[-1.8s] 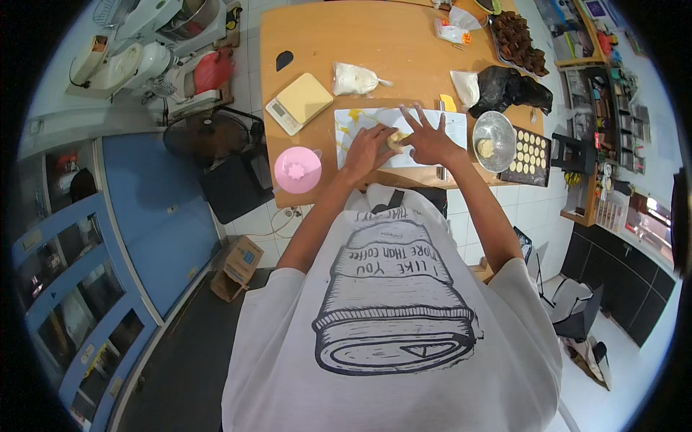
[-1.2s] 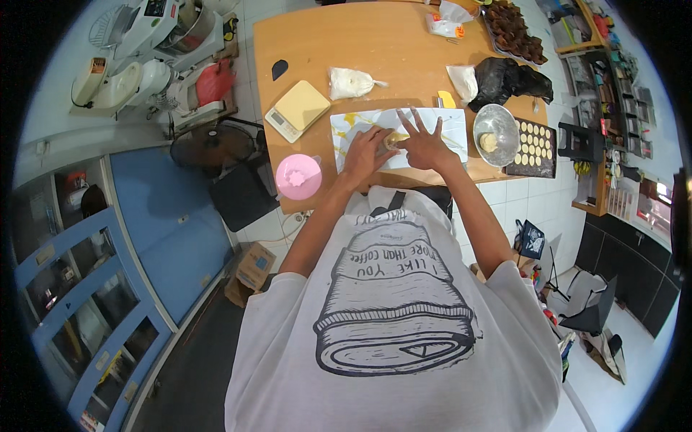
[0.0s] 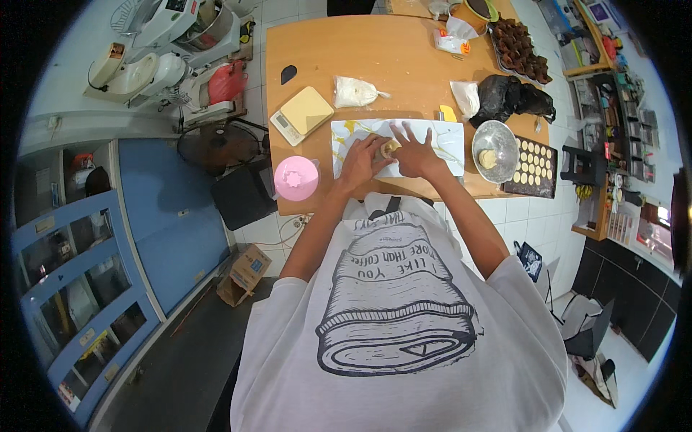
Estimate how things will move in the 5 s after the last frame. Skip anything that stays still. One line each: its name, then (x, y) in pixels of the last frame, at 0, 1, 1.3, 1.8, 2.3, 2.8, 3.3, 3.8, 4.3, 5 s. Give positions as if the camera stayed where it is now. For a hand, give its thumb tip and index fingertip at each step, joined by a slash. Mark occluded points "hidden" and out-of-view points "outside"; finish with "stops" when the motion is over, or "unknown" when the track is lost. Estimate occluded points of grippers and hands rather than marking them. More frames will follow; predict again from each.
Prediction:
small piece of pale dough: (389, 148) (375, 140) (375, 140) (376, 139) (397, 150) (396, 151) (395, 151) (400, 150) stops
round translucent dough cutter: (386, 150) (361, 133) (343, 138) (350, 145) (364, 144) (400, 152) (382, 147) (372, 150) (366, 151) (377, 151)
left hand: (394, 161)/(388, 139) (357, 135)/(361, 131) (346, 141)/(345, 135) (358, 151)/(346, 140) (376, 150)/(363, 135) (403, 165)/(401, 142) (393, 156)/(382, 138) (382, 156)/(370, 139) (378, 154)/(362, 141) (398, 158)/(389, 134)
right hand: (401, 166)/(395, 160) (420, 155)/(416, 141) (385, 151)/(386, 131) (376, 149)/(375, 128) (406, 154)/(407, 140) (425, 166)/(425, 154) (409, 155)/(406, 140) (408, 154)/(408, 146) (373, 137)/(372, 114) (449, 120)/(434, 120)

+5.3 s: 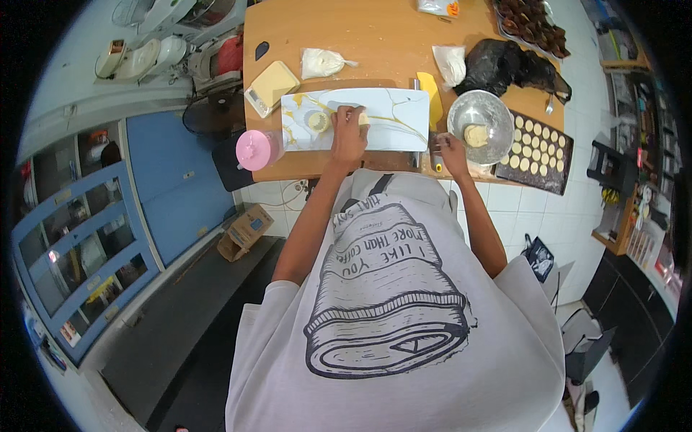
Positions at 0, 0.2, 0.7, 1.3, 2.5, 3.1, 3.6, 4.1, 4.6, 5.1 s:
metal rolling pin: (416, 159) (416, 156) (419, 144) (444, 122) (389, 148) (404, 135) (392, 119) (418, 118) (411, 120) (409, 120)
small piece of pale dough: (362, 118) (361, 124) (358, 123) (380, 125) (380, 125) (380, 125) (362, 111) (367, 125) (371, 123) (366, 122)
left hand: (366, 127)/(366, 109) (363, 131)/(366, 121) (359, 124)/(355, 113) (342, 111)/(341, 102) (400, 91)/(393, 69) (357, 93)/(373, 85) (354, 107)/(356, 104) (363, 127)/(359, 117) (374, 127)/(375, 115) (372, 127)/(367, 114)
right hand: (437, 135)/(433, 136) (414, 157)/(418, 146) (408, 146)/(417, 132) (429, 148)/(429, 161) (383, 174)/(399, 179) (406, 165)/(419, 172) (402, 144)/(413, 157) (413, 136)/(428, 152) (409, 140)/(421, 152) (411, 142)/(416, 152)

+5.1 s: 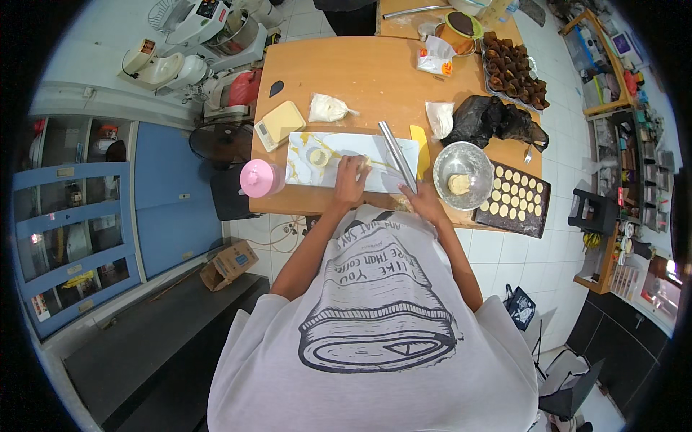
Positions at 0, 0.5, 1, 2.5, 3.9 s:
metal rolling pin: (401, 164) (379, 175) (388, 178) (403, 169) (390, 179)
left hand: (367, 170)/(364, 158) (368, 139)/(366, 127) (375, 145)/(374, 128) (358, 163)/(353, 158) (348, 150)/(347, 142)
right hand: (401, 185)/(405, 196) (392, 199)/(404, 202) (409, 204)/(416, 204) (411, 195)/(422, 201) (406, 205)/(416, 204)

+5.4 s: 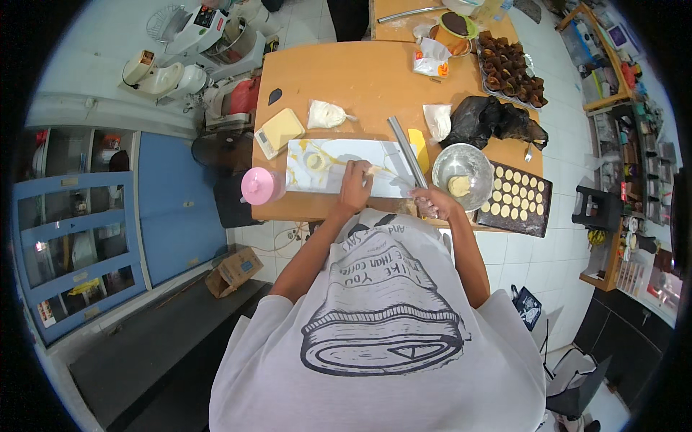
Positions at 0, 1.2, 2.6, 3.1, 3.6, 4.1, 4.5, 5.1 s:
metal rolling pin: (411, 162) (378, 180) (386, 178) (410, 159) (422, 154) (408, 157) (379, 174) (371, 185)
small piece of pale dough: (370, 171) hidden hidden hidden (358, 148) (352, 163) (355, 165) hidden
left hand: (371, 176)/(369, 164) (357, 185)/(359, 172) (372, 166)/(361, 145) (364, 186)/(368, 178) (361, 147)/(358, 143) (360, 166)/(356, 162) (357, 164)/(349, 157) (377, 142)/(375, 132)
right hand: (411, 193)/(419, 198) (388, 206)/(402, 214) (393, 204)/(405, 214) (402, 184)/(416, 196) (411, 180)/(418, 190) (404, 182)/(417, 195) (388, 199)/(393, 197) (378, 211)/(387, 213)

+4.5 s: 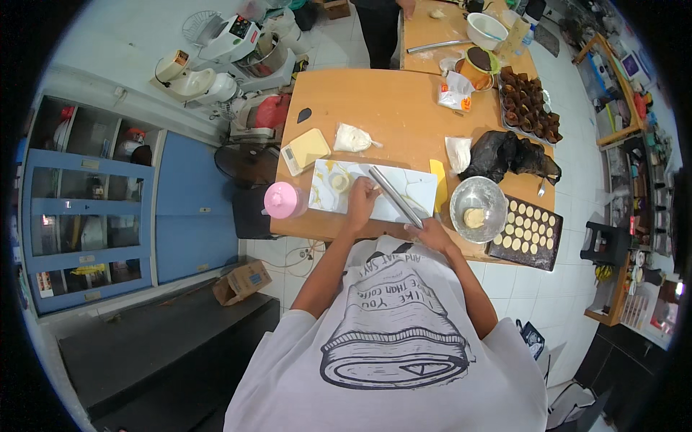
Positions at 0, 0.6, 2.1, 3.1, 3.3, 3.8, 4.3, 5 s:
metal rolling pin: (399, 201) (390, 210) (387, 213) (405, 219) (402, 223) (388, 212) (418, 218) (415, 220)
left hand: (379, 189)/(371, 181) (399, 170)/(398, 159) (413, 176)/(419, 170) (383, 199)/(376, 169) (379, 198)/(374, 171) (365, 186)/(366, 169) (387, 194)/(384, 181) (382, 213)/(388, 203)
right hand: (406, 225)/(410, 224) (395, 236)/(402, 239) (379, 238)/(385, 246) (388, 238)/(390, 250) (390, 241)/(396, 251) (382, 234)/(391, 243) (400, 236)/(398, 247) (396, 237)/(395, 248)

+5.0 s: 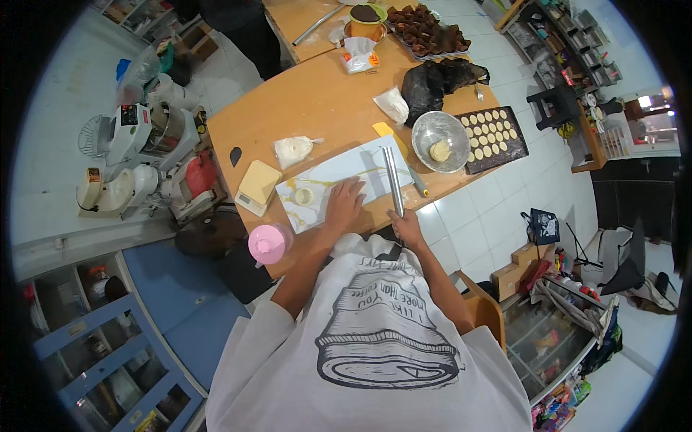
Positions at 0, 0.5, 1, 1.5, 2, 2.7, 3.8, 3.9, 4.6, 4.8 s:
metal rolling pin: (395, 185) (386, 193) (377, 196) (392, 185) (419, 196) (356, 191) (369, 193) (371, 194) (394, 190) (379, 188)
small piece of pale dough: (356, 181) (359, 187) (359, 187) (365, 181) (370, 176) hidden (355, 181) stops
left hand: (363, 196)/(363, 184) (330, 183)/(330, 170) (355, 192)/(341, 176) (376, 180)/(369, 160) (370, 183)/(368, 171) (341, 147)/(338, 138) (351, 176)/(346, 155) (351, 176)/(346, 155) (364, 197)/(363, 183) (353, 194)/(350, 179)
right hand: (388, 210)/(394, 219) (382, 207)/(389, 210) (382, 221)/(393, 229) (387, 210)/(397, 221) (406, 214)/(413, 226) (368, 214)/(376, 217) (364, 210)/(373, 221) (364, 209)/(374, 220) (384, 204)/(393, 219) (377, 210)/(387, 222)

